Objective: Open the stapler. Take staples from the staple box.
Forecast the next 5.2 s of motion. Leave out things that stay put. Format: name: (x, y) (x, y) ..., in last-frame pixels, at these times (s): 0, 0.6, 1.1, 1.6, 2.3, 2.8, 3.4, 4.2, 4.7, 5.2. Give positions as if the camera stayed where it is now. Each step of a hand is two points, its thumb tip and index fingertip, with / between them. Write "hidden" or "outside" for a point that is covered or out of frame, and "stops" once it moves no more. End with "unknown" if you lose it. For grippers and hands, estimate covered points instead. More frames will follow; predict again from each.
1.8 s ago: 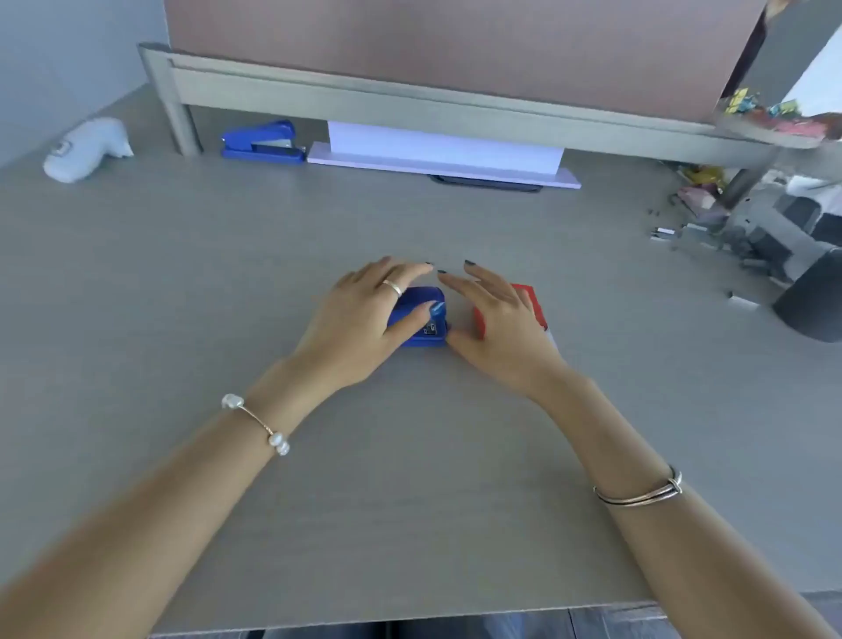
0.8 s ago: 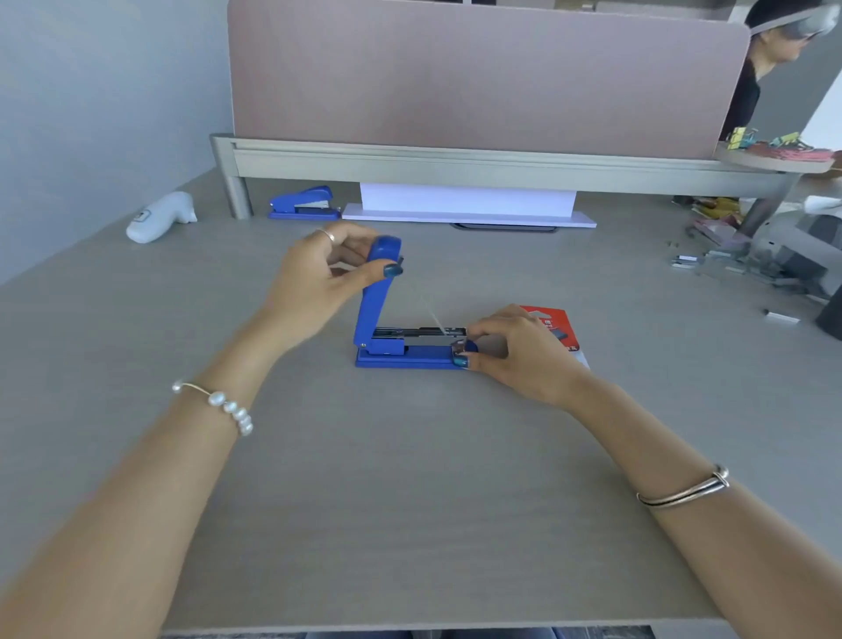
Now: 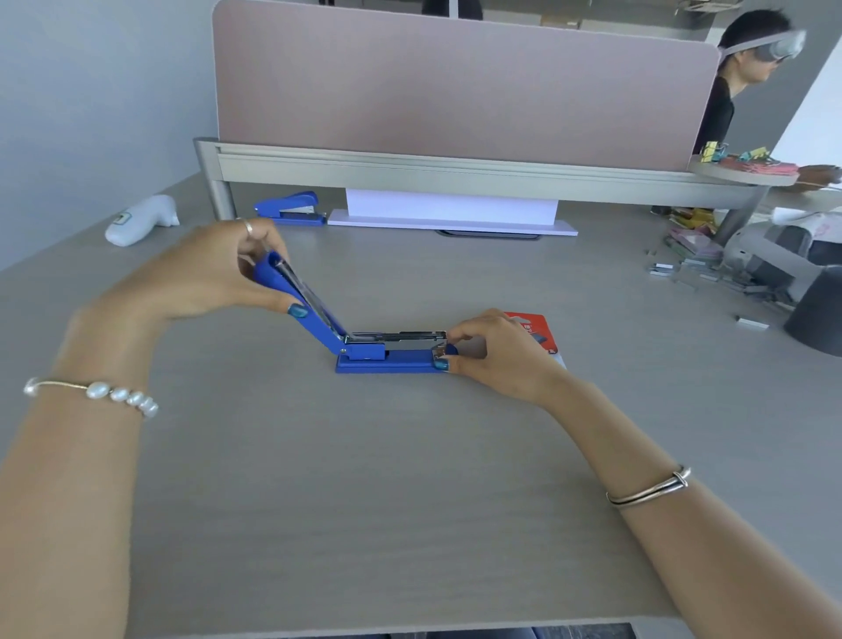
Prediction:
blue stapler: (368, 352) (367, 347) (380, 342) (340, 338) stops
red staple box: (534, 333) (534, 333) (519, 336) (475, 323) (478, 323) (484, 323) (478, 323) (479, 326) stops
left hand: (312, 314)/(289, 274) (301, 364)/(303, 338) (422, 349)/(421, 322) (452, 323)/(455, 297) (441, 304)/(456, 296) (442, 327)/(462, 325) (491, 342)/(450, 352) (487, 348)/(429, 364) (442, 343)/(432, 331) (402, 335)/(424, 326)
right hand: (439, 356)/(440, 348) (452, 351)/(447, 333) (498, 354)/(494, 319) (473, 340)/(461, 311) (480, 343)/(462, 313) (478, 342)/(456, 313) (483, 346)/(454, 314) (481, 347)/(449, 309) (479, 338)/(458, 307) (480, 338)/(462, 315)

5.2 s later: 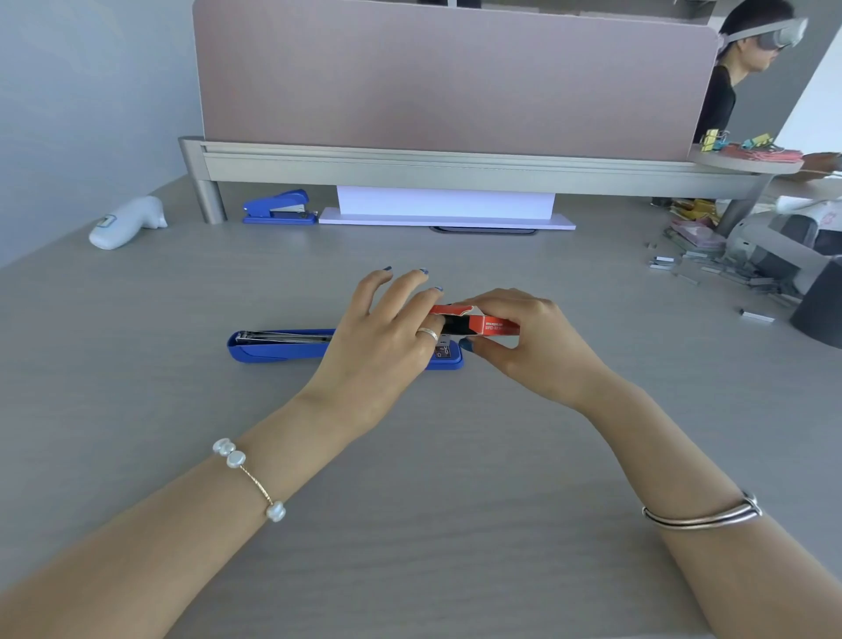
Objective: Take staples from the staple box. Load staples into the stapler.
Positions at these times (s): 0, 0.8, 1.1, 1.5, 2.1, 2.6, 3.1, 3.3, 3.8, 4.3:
red staple box: (476, 321) (471, 329) (474, 328) (488, 314) (468, 314) (471, 322) (470, 327) (477, 324) (500, 334) (548, 338)
left hand: (390, 336)/(413, 326) (389, 348)/(406, 347) (404, 337)/(412, 340) (415, 298)/(417, 302) (423, 297)/(429, 288) (424, 302)/(432, 294) (429, 302)/(434, 299) (419, 298)/(426, 294) (402, 306)/(410, 295) (415, 318)/(428, 307)
right hand: (471, 339)/(452, 315) (472, 340)/(447, 321) (474, 339)/(448, 319) (486, 329)/(467, 301) (468, 335)/(447, 302) (449, 328)/(445, 317) (470, 336)/(451, 324) (472, 326)/(460, 318) (482, 344)/(490, 347) (440, 308)/(424, 310)

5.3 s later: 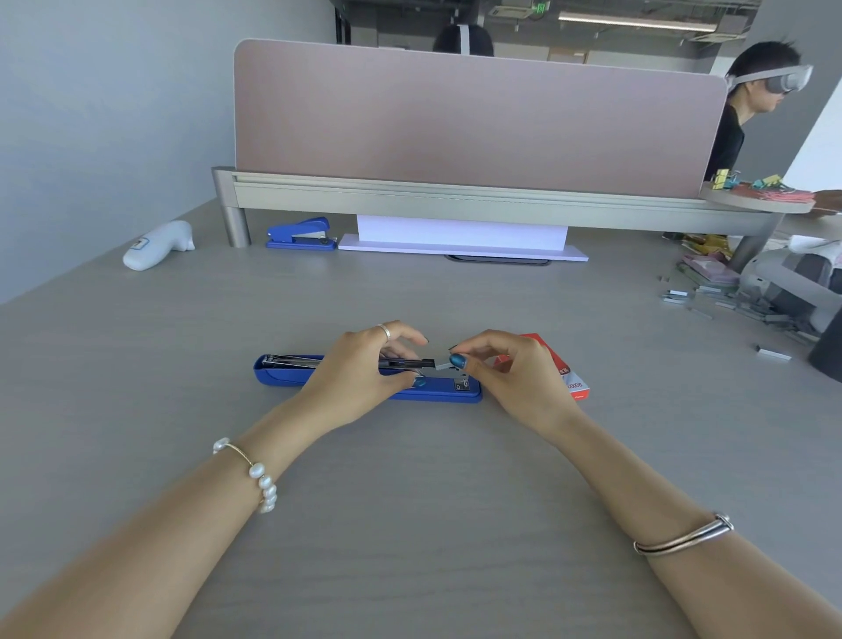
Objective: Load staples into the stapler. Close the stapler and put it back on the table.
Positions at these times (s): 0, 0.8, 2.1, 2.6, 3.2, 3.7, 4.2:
blue stapler: (401, 372) (401, 374) (387, 377) (401, 381) (433, 374) stops
red staple box: (559, 369) (559, 369) (559, 369) (559, 369) (559, 369) (559, 369) (513, 371)
left hand: (418, 377)/(429, 343) (418, 378)/(429, 348) (335, 401)/(345, 337) (351, 333)/(353, 255) (435, 368)/(444, 344) (434, 370)/(449, 348) (428, 378)/(442, 346)
right hand: (461, 359)/(450, 352) (459, 360)/(448, 354) (482, 344)/(479, 342) (484, 337)/(479, 335) (473, 348)/(462, 342) (473, 355)/(459, 350) (480, 429)/(491, 337)

